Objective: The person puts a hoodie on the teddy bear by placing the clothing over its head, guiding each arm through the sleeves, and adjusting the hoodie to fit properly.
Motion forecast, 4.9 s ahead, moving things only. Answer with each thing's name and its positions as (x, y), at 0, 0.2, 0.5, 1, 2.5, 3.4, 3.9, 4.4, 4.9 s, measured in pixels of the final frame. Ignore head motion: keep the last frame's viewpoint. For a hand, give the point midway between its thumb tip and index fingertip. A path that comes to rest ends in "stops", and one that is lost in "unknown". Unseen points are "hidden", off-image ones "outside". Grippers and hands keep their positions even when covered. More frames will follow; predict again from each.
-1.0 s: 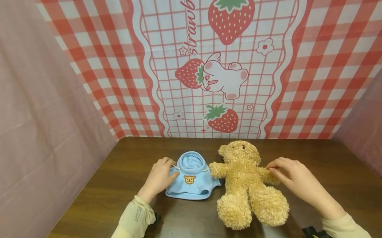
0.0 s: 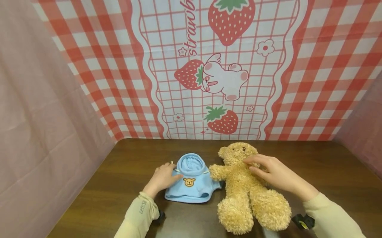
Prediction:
light blue hoodie: (191, 179) (191, 179) (193, 182) (193, 176) (202, 158) (224, 149) (232, 150) (240, 148) (244, 152)
left hand: (183, 170) (183, 168) (184, 173) (186, 166) (205, 146) (208, 138) (216, 137) (219, 137) (218, 140)
right hand: (248, 163) (245, 162) (241, 163) (239, 163) (228, 156) (250, 147) (258, 139) (267, 139) (271, 145)

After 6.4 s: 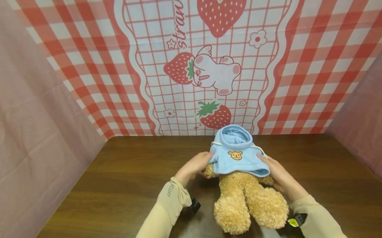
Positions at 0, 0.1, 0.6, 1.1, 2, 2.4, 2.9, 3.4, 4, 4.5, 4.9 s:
light blue hoodie: (238, 152) (236, 153) (230, 157) (224, 160) (221, 162) (221, 162) (220, 162) (220, 162) (220, 157) (220, 152) (216, 142)
tan teddy bear: (241, 184) (241, 186) (231, 190) (225, 196) stops
left hand: (218, 155) (218, 154) (212, 158) (205, 163) (201, 161) (200, 153) (213, 181) (212, 175) (209, 164) (204, 152) (200, 138)
right hand: (259, 153) (258, 153) (251, 158) (245, 161) (251, 155) (253, 159) (247, 178) (245, 170) (242, 154) (240, 139) (236, 128)

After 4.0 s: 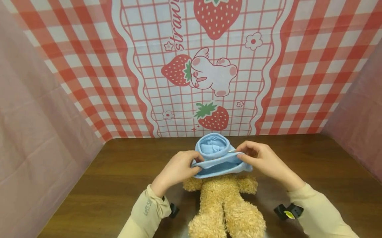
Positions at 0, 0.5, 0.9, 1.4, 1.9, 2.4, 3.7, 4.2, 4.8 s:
light blue hoodie: (218, 157) (218, 152) (214, 142) (213, 132) (208, 128) (211, 131) (212, 143) stops
left hand: (207, 164) (202, 152) (198, 138) (196, 125) (196, 119) (198, 125) (202, 154) stops
right hand: (240, 154) (237, 139) (233, 128) (230, 120) (226, 117) (228, 122) (229, 147) (230, 149) (231, 152)

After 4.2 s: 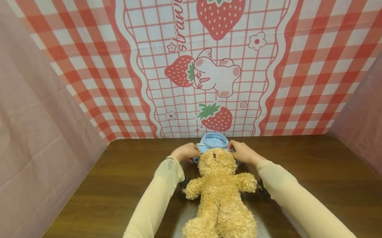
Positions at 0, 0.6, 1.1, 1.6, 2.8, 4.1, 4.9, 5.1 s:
left hand: (204, 156) (205, 156) (204, 160) (205, 154) (203, 166) (207, 166) stops
right hand: (233, 150) (234, 153) (234, 153) (236, 151) (236, 162) (239, 161) (238, 167) (237, 168)

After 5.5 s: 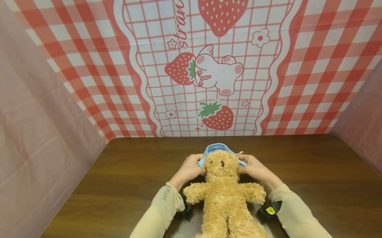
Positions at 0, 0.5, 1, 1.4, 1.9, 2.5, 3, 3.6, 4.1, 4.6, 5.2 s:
left hand: (207, 168) (209, 160) (210, 160) (213, 163) (214, 162) (218, 159) (217, 166) (213, 166) (205, 166) stops
right hand: (236, 168) (236, 161) (234, 160) (233, 161) (231, 160) (231, 159) (232, 163) (236, 167) (242, 169) (239, 168) (239, 172)

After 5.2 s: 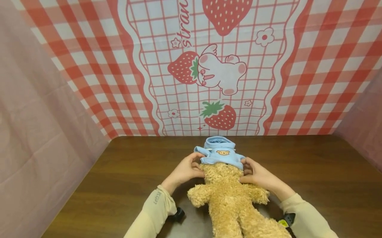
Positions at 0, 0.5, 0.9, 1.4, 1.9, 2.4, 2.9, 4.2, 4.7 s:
light blue hoodie: (221, 153) (220, 154) (221, 153) (220, 153) (221, 152) (222, 152) (223, 156) (221, 149) (225, 146)

